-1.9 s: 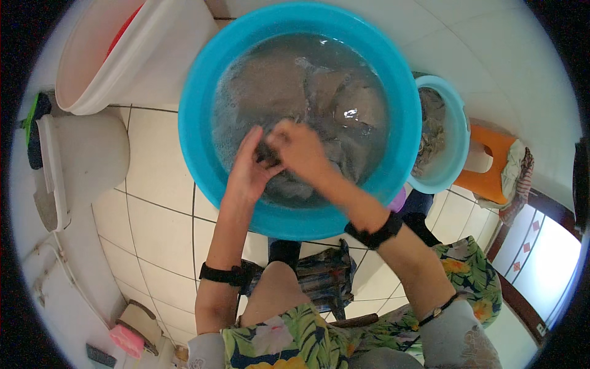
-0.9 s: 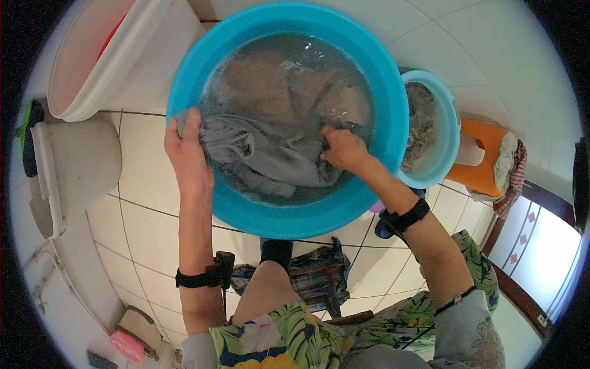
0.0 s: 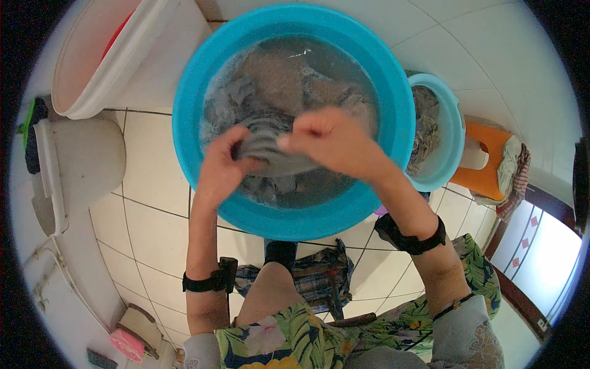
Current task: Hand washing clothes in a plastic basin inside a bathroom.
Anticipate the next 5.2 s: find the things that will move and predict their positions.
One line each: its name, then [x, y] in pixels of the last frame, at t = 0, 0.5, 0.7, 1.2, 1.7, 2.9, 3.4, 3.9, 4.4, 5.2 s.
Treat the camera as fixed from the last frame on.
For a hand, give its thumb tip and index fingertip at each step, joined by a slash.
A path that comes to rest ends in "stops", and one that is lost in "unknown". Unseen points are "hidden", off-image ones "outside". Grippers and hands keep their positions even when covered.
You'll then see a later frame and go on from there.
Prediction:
gray garment: [267, 148] [265, 162] [263, 159] [273, 138] [290, 134] [297, 133] [283, 161] [297, 150] [299, 150] [310, 145]
left hand: [259, 164]/[254, 146] [252, 175]/[248, 162] [247, 165]/[241, 149] [241, 177]/[235, 162] [268, 207]/[269, 195] [262, 131]/[272, 132] [274, 138]/[275, 137] [276, 138]/[276, 125] [287, 140]/[282, 123] [290, 135]/[300, 126]
right hand: [284, 142]/[304, 150] [279, 160]/[281, 149] [288, 146]/[290, 142] [334, 88]/[335, 88] [354, 68]/[352, 59] [251, 151]/[266, 157] [291, 120]/[297, 113] [393, 130]/[394, 133] [362, 207]/[368, 189] [375, 143]/[374, 132]

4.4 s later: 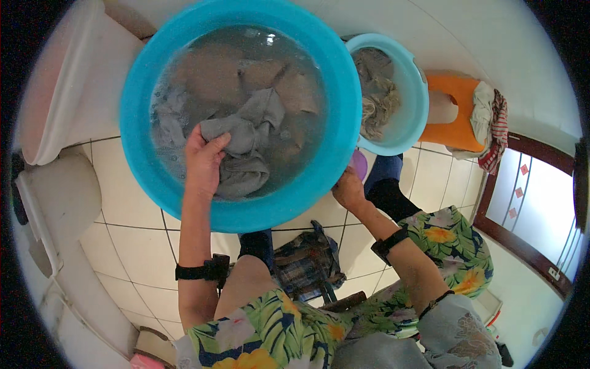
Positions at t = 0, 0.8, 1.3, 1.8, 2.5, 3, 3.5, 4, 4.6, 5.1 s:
gray garment: [242, 140] [247, 133] [229, 140] [244, 122] [248, 149] [240, 250] [318, 261] [255, 295] [296, 195] [313, 213]
left hand: [226, 133]/[220, 117] [225, 128]/[235, 117] [206, 130]/[219, 122] [203, 118]/[217, 124] [233, 105]/[249, 104] unknown
right hand: [332, 184]/[334, 165] [310, 114]/[308, 104] [239, 133]/[248, 114] [200, 142]/[217, 146] [248, 83]/[256, 98] unknown

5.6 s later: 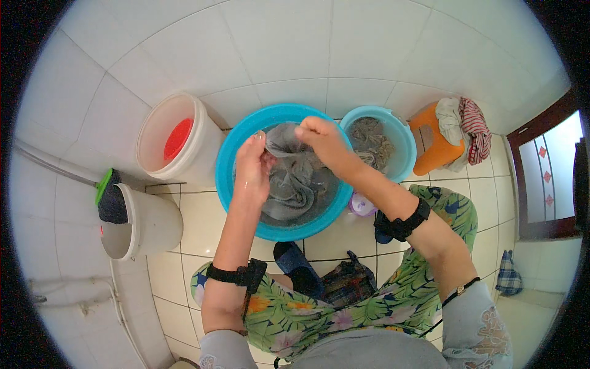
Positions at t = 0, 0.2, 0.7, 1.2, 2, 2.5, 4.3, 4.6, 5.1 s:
gray garment: [289, 173] [285, 174] [290, 214] [308, 198] [284, 219] [307, 179] [302, 186] [305, 179] [309, 173]
left hand: [262, 130]/[268, 140] [261, 131]/[270, 139] [271, 146]/[280, 144] [297, 138]/[304, 141] [285, 141]/[292, 143] [286, 138]/[301, 142] [297, 151]/[293, 146] [290, 149]/[289, 140] [297, 145]/[299, 150]
right hand: [294, 133]/[303, 143] [291, 121]/[299, 134] [270, 150]/[283, 155] [289, 133]/[302, 148] [272, 164]/[284, 170] [300, 129]/[310, 132] [302, 151]/[309, 161] [316, 141]/[318, 148] [332, 121]/[329, 133]

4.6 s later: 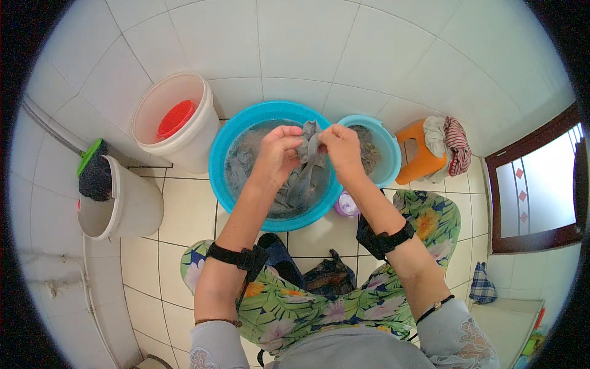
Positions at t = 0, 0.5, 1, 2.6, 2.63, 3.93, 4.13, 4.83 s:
gray garment: [307, 168] [313, 161] [307, 164] [307, 177] [307, 177] [281, 207] [295, 178] [258, 177]
left hand: [298, 137]/[297, 130] [307, 133]/[306, 140] [298, 125]/[296, 133] [314, 131]/[312, 139] [313, 132]/[311, 139] [289, 126]/[298, 135] [291, 131]/[301, 138] [246, 150]/[242, 152]
right hand: [321, 135]/[321, 142] [341, 117]/[336, 127] [326, 116]/[321, 130] [317, 113]/[317, 131] [316, 112]/[315, 131] [290, 150]/[299, 156] [296, 129]/[300, 137] [302, 184]/[297, 186]

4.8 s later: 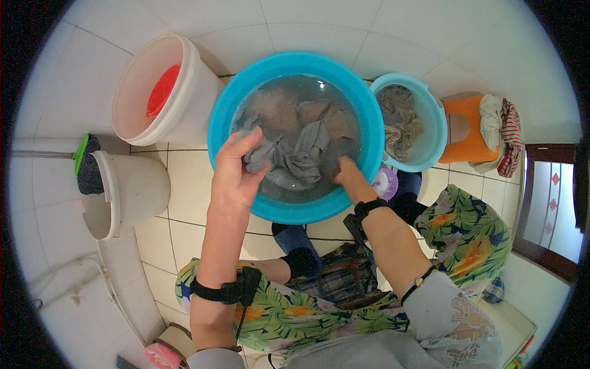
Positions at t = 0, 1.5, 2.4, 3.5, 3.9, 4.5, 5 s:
gray garment: [290, 159] [317, 134] [320, 157] [322, 144] [304, 185] [331, 137] [319, 153]
left hand: [272, 121]/[269, 119] [313, 99]/[323, 109] [302, 122]/[296, 110] [296, 98]/[318, 97] [289, 97]/[310, 104] [317, 77]/[331, 95] [299, 72]/[297, 92]
right hand: [350, 147]/[343, 147] [309, 133]/[323, 147] [367, 127]/[356, 136] [328, 80]/[320, 103] [294, 124]/[309, 133] [346, 92]/[349, 107] [320, 63]/[322, 95]

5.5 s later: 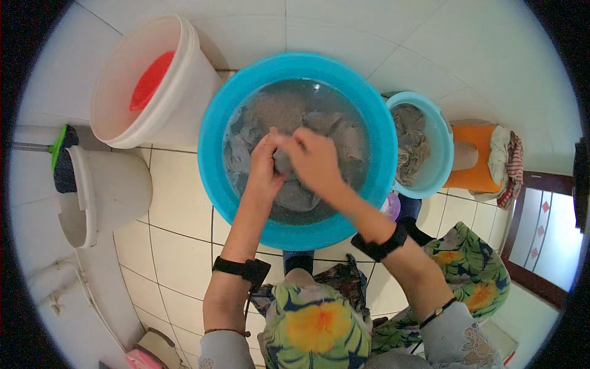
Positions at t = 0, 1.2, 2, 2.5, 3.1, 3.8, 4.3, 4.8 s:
gray garment: [289, 184] [300, 168] [298, 187] [297, 173] [291, 165] [301, 164] [301, 186] [281, 154]
left hand: [268, 133]/[280, 132] [272, 148]/[284, 156] [278, 154]/[294, 163] [273, 156]/[273, 150] [271, 149]/[282, 152] [278, 162]/[285, 162] [284, 171]/[283, 169] [271, 161]/[279, 158]
right hand: [280, 139]/[290, 151] [267, 177]/[278, 177] [286, 155]/[295, 155] [313, 140]/[315, 143] [271, 184]/[280, 184] [282, 171]/[290, 177] [300, 178]/[300, 164] [269, 165]/[280, 165]

